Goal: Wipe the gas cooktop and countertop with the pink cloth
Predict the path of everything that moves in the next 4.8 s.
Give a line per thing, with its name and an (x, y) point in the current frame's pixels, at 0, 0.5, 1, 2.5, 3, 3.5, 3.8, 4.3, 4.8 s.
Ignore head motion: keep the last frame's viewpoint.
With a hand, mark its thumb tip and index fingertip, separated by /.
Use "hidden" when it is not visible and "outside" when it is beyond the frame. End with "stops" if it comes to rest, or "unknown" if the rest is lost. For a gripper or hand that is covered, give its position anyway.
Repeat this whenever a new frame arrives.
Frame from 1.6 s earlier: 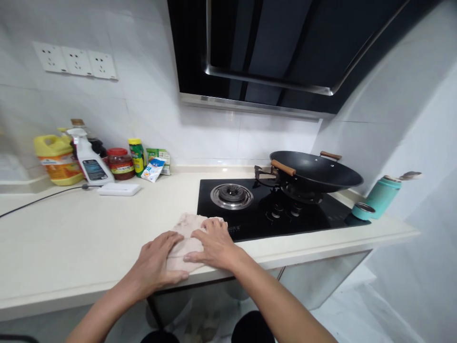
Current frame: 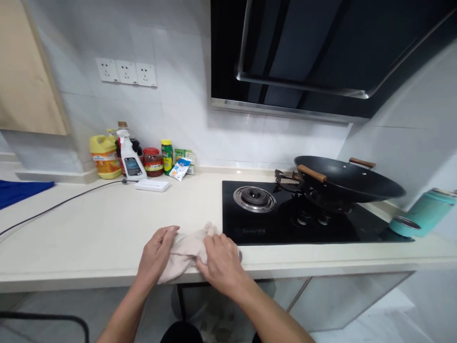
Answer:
pink cloth: (189, 252) (235, 225) (221, 227) (214, 184) (202, 188) (183, 200) (164, 213) (91, 231) (105, 251)
left hand: (174, 229)/(178, 232) (168, 228)/(175, 231) (185, 232)/(186, 228) (222, 182)/(218, 179) (212, 185)/(204, 182) (196, 197)/(187, 193) (179, 208)/(171, 203) (121, 217)/(102, 217) (136, 239)/(125, 230)
right hand: (199, 258)/(205, 244) (253, 209)/(255, 206) (213, 234)/(214, 222) unknown

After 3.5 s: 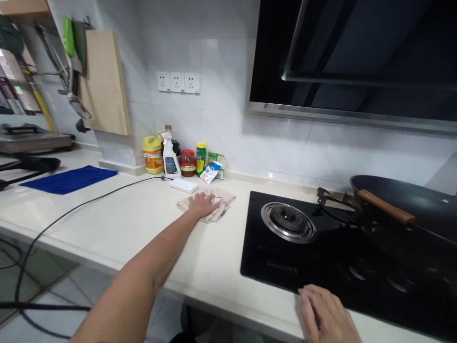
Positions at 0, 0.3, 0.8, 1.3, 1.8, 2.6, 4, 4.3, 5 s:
pink cloth: (208, 204) (189, 214) (129, 218) (133, 241) (226, 280) (227, 262) (239, 195) (240, 190) (235, 219)
left hand: (220, 203)/(213, 197) (202, 212)/(197, 204) (152, 210)/(139, 207) (159, 237)/(153, 224) (250, 304)/(241, 262) (251, 278)/(242, 237) (252, 193)/(246, 190) (251, 188)/(245, 184) (251, 219)/(244, 210)

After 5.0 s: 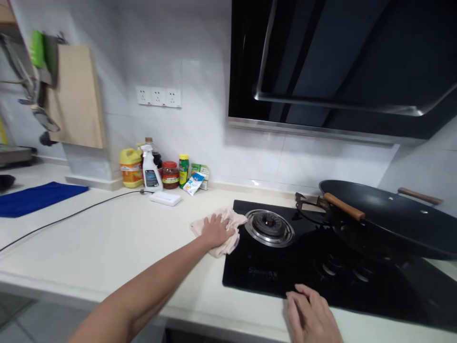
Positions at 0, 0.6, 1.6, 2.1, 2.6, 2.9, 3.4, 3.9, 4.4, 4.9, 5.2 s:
pink cloth: (220, 231) (215, 282) (237, 204) (263, 202) (293, 216) (305, 222) (326, 234) (307, 244) (294, 275) (265, 293) (258, 300)
left hand: (235, 229)/(229, 220) (232, 279)/(235, 264) (247, 206)/(243, 201) (283, 206)/(272, 199) (315, 224)/(303, 213) (319, 233)/(318, 225) (340, 250)/(349, 248) (318, 251)/(328, 254) (309, 294)/(320, 289) (272, 316)/(292, 310) (277, 331)/(287, 279)

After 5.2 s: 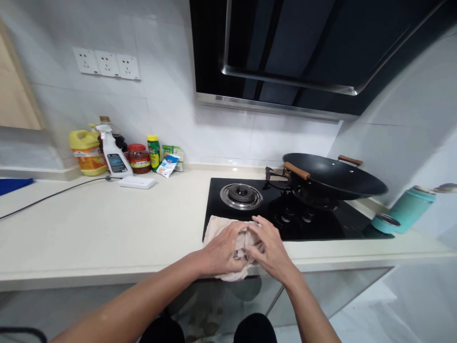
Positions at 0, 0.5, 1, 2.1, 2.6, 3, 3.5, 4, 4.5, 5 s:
pink cloth: (230, 248) (227, 255) (210, 245) (228, 218) (216, 240) (280, 245) (269, 209) (266, 210) (294, 253) (304, 217)
left hand: (244, 263)/(251, 229) (208, 281)/(224, 257) (197, 245)/(197, 227) (180, 234)/(182, 233) stops
right hand: (249, 247)/(248, 229) (232, 278)/(232, 252) (229, 246)/(230, 236) (211, 216)/(217, 204) (204, 250)/(203, 231) (273, 241)/(270, 226) (271, 197)/(273, 182) (252, 203)/(257, 198) (292, 243)/(282, 234) (307, 204)/(304, 193)

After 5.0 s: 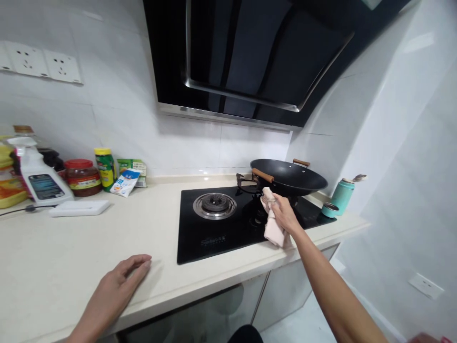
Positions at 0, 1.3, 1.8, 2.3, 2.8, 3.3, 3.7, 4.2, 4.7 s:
pink cloth: (274, 217) (247, 207) (236, 200) (201, 195) (191, 235) (239, 221) (216, 240) (239, 219) (255, 205)
right hand: (275, 205)/(272, 196) (238, 201)/(241, 195) (225, 195)/(227, 191) (185, 200)/(187, 199) (181, 253)/(193, 245) (226, 227)/(232, 212) (208, 245)/(207, 237) (232, 215)/(233, 212) (246, 202)/(254, 199)

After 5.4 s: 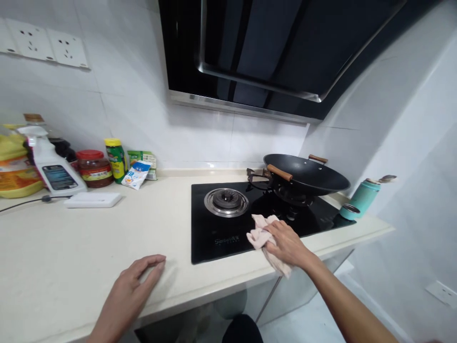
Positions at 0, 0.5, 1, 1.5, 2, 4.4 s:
pink cloth: (268, 242) (314, 235) (196, 287) (211, 237) (227, 243) (155, 210)
left hand: (164, 264)/(163, 262) (165, 263)/(166, 262) (158, 262)/(162, 261) (145, 257)/(151, 251) (213, 249)/(210, 232) (163, 208)/(159, 202)
right hand: (267, 241)/(263, 231) (310, 233)/(316, 227) (190, 294)/(194, 274) (223, 232)/(221, 224) (250, 234)/(244, 226) (224, 268)/(224, 264)

